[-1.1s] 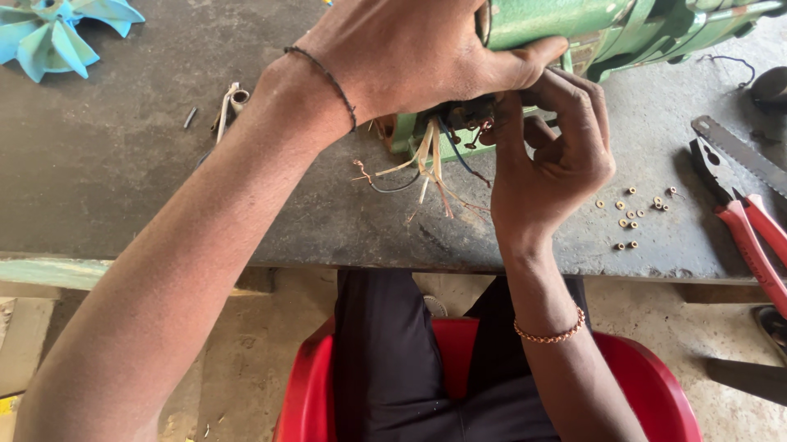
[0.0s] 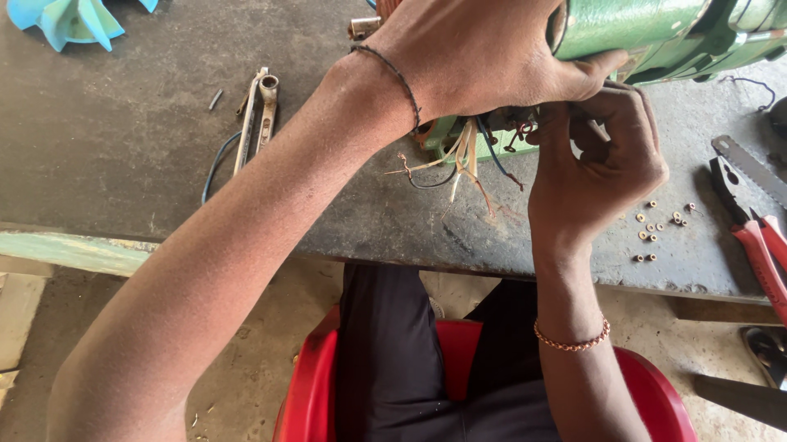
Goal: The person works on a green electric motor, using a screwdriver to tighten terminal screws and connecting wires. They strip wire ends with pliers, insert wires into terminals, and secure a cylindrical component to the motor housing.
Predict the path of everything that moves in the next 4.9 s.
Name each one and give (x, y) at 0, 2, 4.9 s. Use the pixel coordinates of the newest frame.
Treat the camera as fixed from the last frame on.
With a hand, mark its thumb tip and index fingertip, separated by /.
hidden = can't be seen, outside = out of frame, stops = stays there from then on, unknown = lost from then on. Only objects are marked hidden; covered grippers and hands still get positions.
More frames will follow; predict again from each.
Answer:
green cylindrical capacitor housing: (625, 25) (597, 32) hidden
left hand: (607, 74)/(571, 11) (570, 79)/outside unknown
right hand: (554, 95)/(567, 104) (531, 93)/(554, 91) (545, 83)/(552, 95)

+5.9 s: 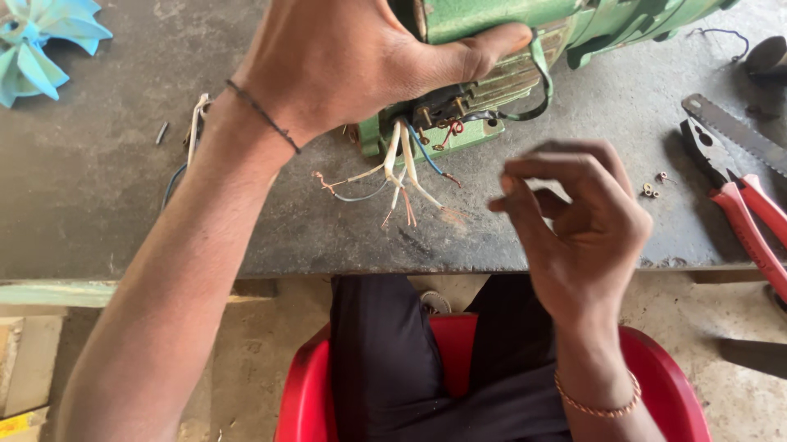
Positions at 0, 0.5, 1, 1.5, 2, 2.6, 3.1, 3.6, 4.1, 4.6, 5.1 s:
green cylindrical capacitor housing: (492, 15) (486, 21) (507, 12) (514, 11) (517, 10) outside outside outside outside stops
small metal screw: (507, 179) (460, 105) hidden hidden hidden hidden hidden hidden hidden hidden hidden
left hand: (494, 68)/(444, 18) (489, 65)/(443, 28) (508, 55)/(464, 17) (517, 51)/(455, 36) (523, 48)/(456, 28) (532, 46)/outside (542, 40)/(474, 9) (558, 32)/(484, 3) (559, 30)/outside (566, 30)/outside (561, 34)/outside
right hand: (516, 173)/(519, 160) (466, 110)/(472, 92) (441, 99)/(453, 87) (434, 93)/(446, 82) (443, 86)/(452, 81) (445, 91)/(456, 79) (449, 87)/(453, 83) (452, 84)/(458, 79) (450, 81)/(467, 85) (447, 79)/(458, 81) (448, 75)/(463, 90)

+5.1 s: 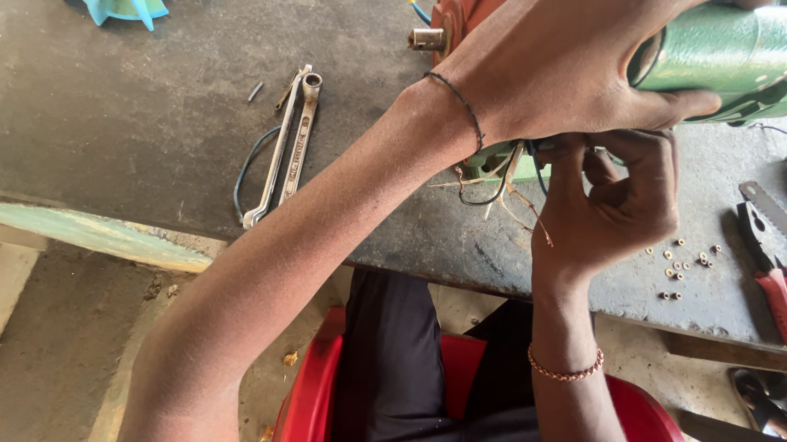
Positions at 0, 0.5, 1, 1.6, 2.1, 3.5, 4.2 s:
left hand: (693, 109)/outside (698, 110)/outside (703, 113)/outside (711, 108)/outside (709, 105)/outside (710, 109)/outside (709, 107)/(753, 1)
right hand: (570, 117)/(583, 134) (571, 127)/(595, 122) (571, 127)/(599, 125) (574, 127)/(600, 122) (576, 127)/(596, 127) (574, 118)/(590, 129) (566, 119)/(590, 124)

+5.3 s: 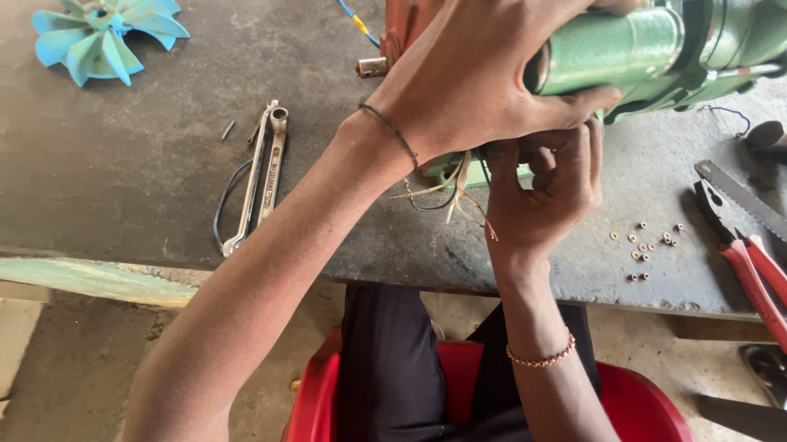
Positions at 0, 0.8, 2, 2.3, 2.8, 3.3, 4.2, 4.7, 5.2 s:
green cylindrical capacitor housing: (605, 52) (582, 67) (599, 56) stops
green-handled screwdriver: hidden outside (718, 314) (683, 323) (624, 322) (614, 320) (598, 320) (607, 319) (614, 314)
small metal screw: hidden hidden (522, 117) (522, 117) (522, 117) (522, 117) (521, 116) (518, 115) (505, 111)
left hand: (609, 104)/(623, 8) (547, 109)/(546, 36) (613, 286)/(575, 209) (590, 219)/(608, 167) (554, 201)/(567, 183) (547, 197)/(556, 180) (540, 193)/(549, 180) (545, 184)/(564, 178) (575, 203)/(596, 193)
right hand: (502, 130)/(526, 131) (479, 137)/(508, 126) unknown

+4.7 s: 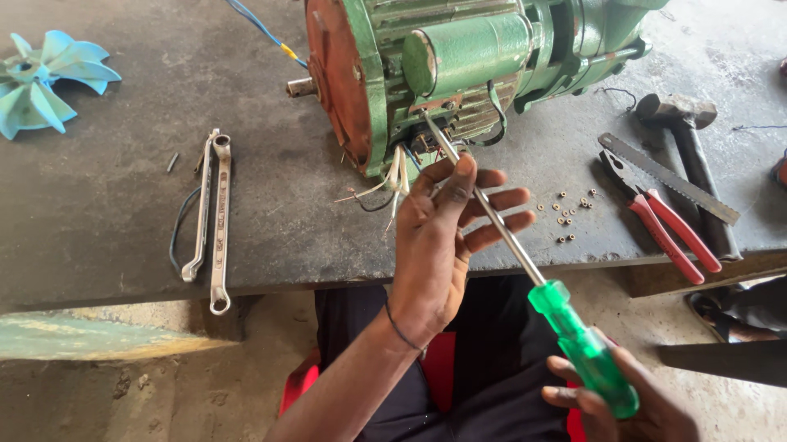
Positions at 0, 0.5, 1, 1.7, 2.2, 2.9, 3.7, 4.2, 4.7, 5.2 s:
green-handled screwdriver: (535, 276) (545, 274) (543, 278) (545, 280) (547, 275) (555, 276) (543, 274) (532, 277) stops
left hand: (461, 168)/(478, 162) (486, 180)/(503, 170) (488, 185)/(509, 170) (487, 181)/(504, 169) (498, 201)/(506, 190) (501, 198)/(514, 203) (480, 186)/(510, 178) (481, 187)/(500, 191) (484, 189)/(498, 188) (475, 184)/(506, 181)
right hand: (598, 385)/(616, 346) (647, 361)/(588, 370) (642, 393)/(620, 365) (640, 361)/(602, 383) (638, 383)/(646, 330) (619, 354)/(599, 350) (624, 335)/(581, 309) (565, 342)/(576, 302) (551, 352)/(591, 297) (561, 339)/(564, 289)

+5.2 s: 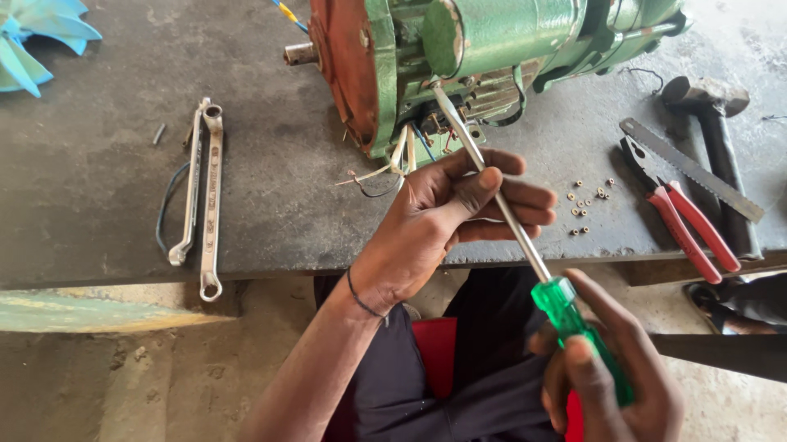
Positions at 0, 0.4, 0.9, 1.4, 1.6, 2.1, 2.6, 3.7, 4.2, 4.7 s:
green-handled screwdriver: (541, 273) (520, 281) (629, 270) (590, 174) (541, 186) (523, 273) (535, 259) (539, 254) (539, 257) (543, 259)
left hand: (490, 170)/(524, 167) (483, 176)/(514, 182) (465, 200)/(439, 194) (469, 96)/outside (457, 96)/(439, 6) (398, 52)/outside (532, 279)/(505, 225) (513, 192)/(529, 162) (513, 192)/(530, 159) (515, 193)/(535, 159)
right hand: (571, 339)/(576, 284) (540, 350)/(543, 286) (633, 331)/(640, 265) (582, 236)/(582, 179) (565, 241)/(558, 182) (528, 324)/(555, 276) (542, 315)/(557, 270) (544, 312)/(560, 268) (542, 316)/(560, 273) (550, 319)/(569, 278)

